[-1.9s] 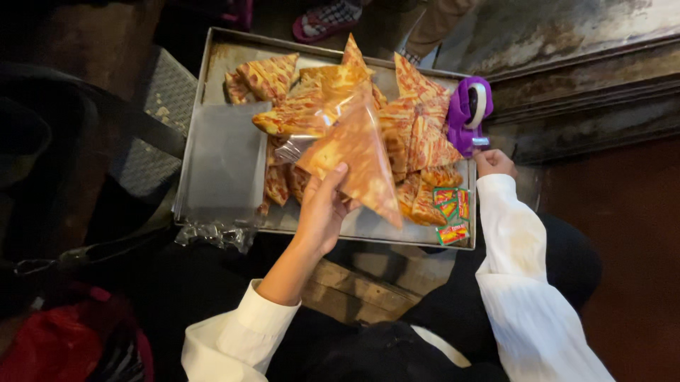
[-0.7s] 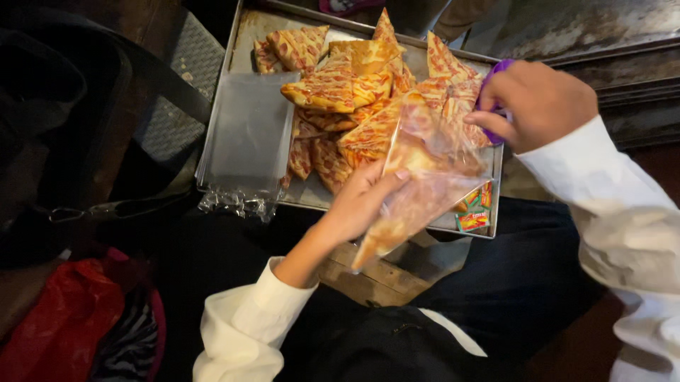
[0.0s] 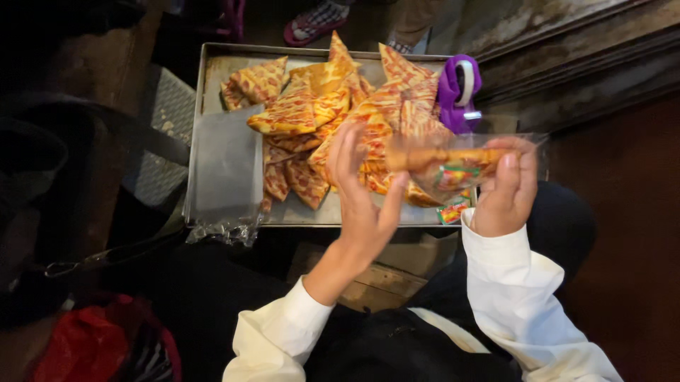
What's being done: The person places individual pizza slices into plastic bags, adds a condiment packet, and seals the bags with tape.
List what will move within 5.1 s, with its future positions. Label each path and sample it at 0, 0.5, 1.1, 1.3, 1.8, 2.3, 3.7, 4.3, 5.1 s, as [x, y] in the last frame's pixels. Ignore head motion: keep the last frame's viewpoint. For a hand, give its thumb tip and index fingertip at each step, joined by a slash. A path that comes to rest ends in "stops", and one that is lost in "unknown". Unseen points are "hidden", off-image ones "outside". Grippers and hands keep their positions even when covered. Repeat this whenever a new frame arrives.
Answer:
pizza slice in clear plastic bag: [455, 168] [534, 183] [598, 188] [599, 192] [593, 191] [588, 194] [514, 212] [377, 225] [370, 232]
left hand: [405, 180]/[372, 138] [501, 202]/[494, 177] [549, 177]/[542, 181] [558, 177]/[564, 172] [559, 182]/[560, 127] [568, 179]/[559, 175] [491, 233]/[470, 228] [356, 242]/[343, 243] [352, 252]/[344, 255]
right hand: [512, 162]/[496, 153] [624, 166]/[616, 170] outside outside [650, 184]/[677, 167] [650, 179]/[663, 179] [550, 229]/[553, 236] [406, 241]/[411, 235] [398, 257]/[415, 252]

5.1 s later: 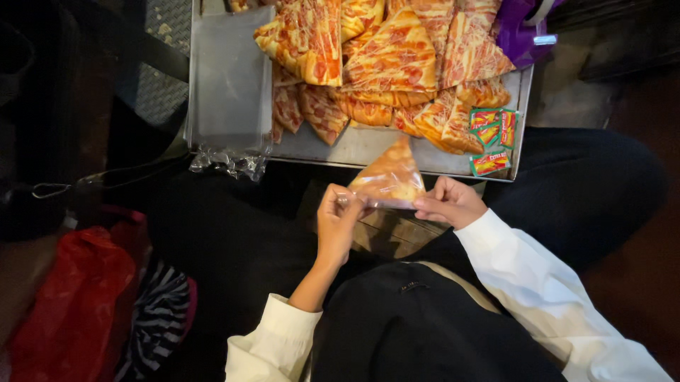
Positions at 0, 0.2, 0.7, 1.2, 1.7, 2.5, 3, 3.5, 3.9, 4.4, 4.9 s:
pizza slice in clear plastic bag: [391, 178] [395, 147] [387, 108] [384, 159] [394, 166] [391, 127] [382, 131] [388, 109] [391, 114] [401, 155] [436, 113]
left hand: [369, 200]/[359, 202] [355, 159]/[337, 137] [375, 72]/[391, 45] [392, 118]/[410, 118] [401, 113]/[421, 109] [381, 87]/[398, 77] [375, 91]/[390, 77] [387, 103]/[397, 81] [384, 110]/[392, 82] [406, 126]/[406, 78] [417, 124]/[421, 96]
right hand: [418, 208]/[437, 204] [404, 197]/[429, 187] [417, 110]/[428, 72] [394, 107]/[401, 94] [408, 119]/[406, 109] [551, 54]/[555, 59] [532, 67]/[535, 75] [429, 93]/[428, 105] [405, 100]/[412, 120] [414, 106]/[404, 95] [504, 70]/[482, 75]

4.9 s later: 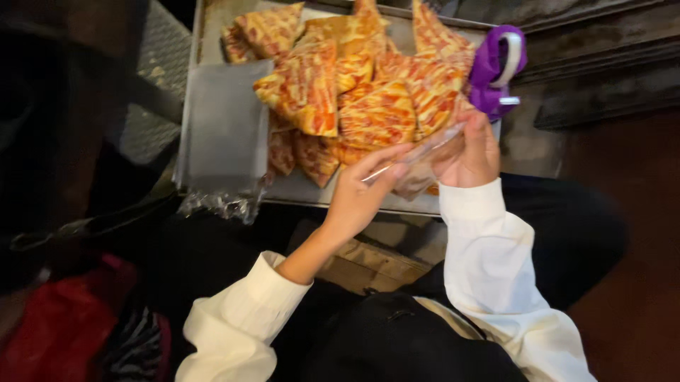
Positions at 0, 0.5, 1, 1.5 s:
pizza slice in clear plastic bag: [423, 162] [393, 151] [386, 149] [387, 155]
left hand: [408, 173]/[410, 149] [362, 151]/[367, 139] [355, 157]/[360, 137] [362, 163]/[366, 135]
right hand: [480, 128]/[460, 130] [514, 70]/[521, 81] [494, 123]/[499, 130] [498, 126]/[505, 136]

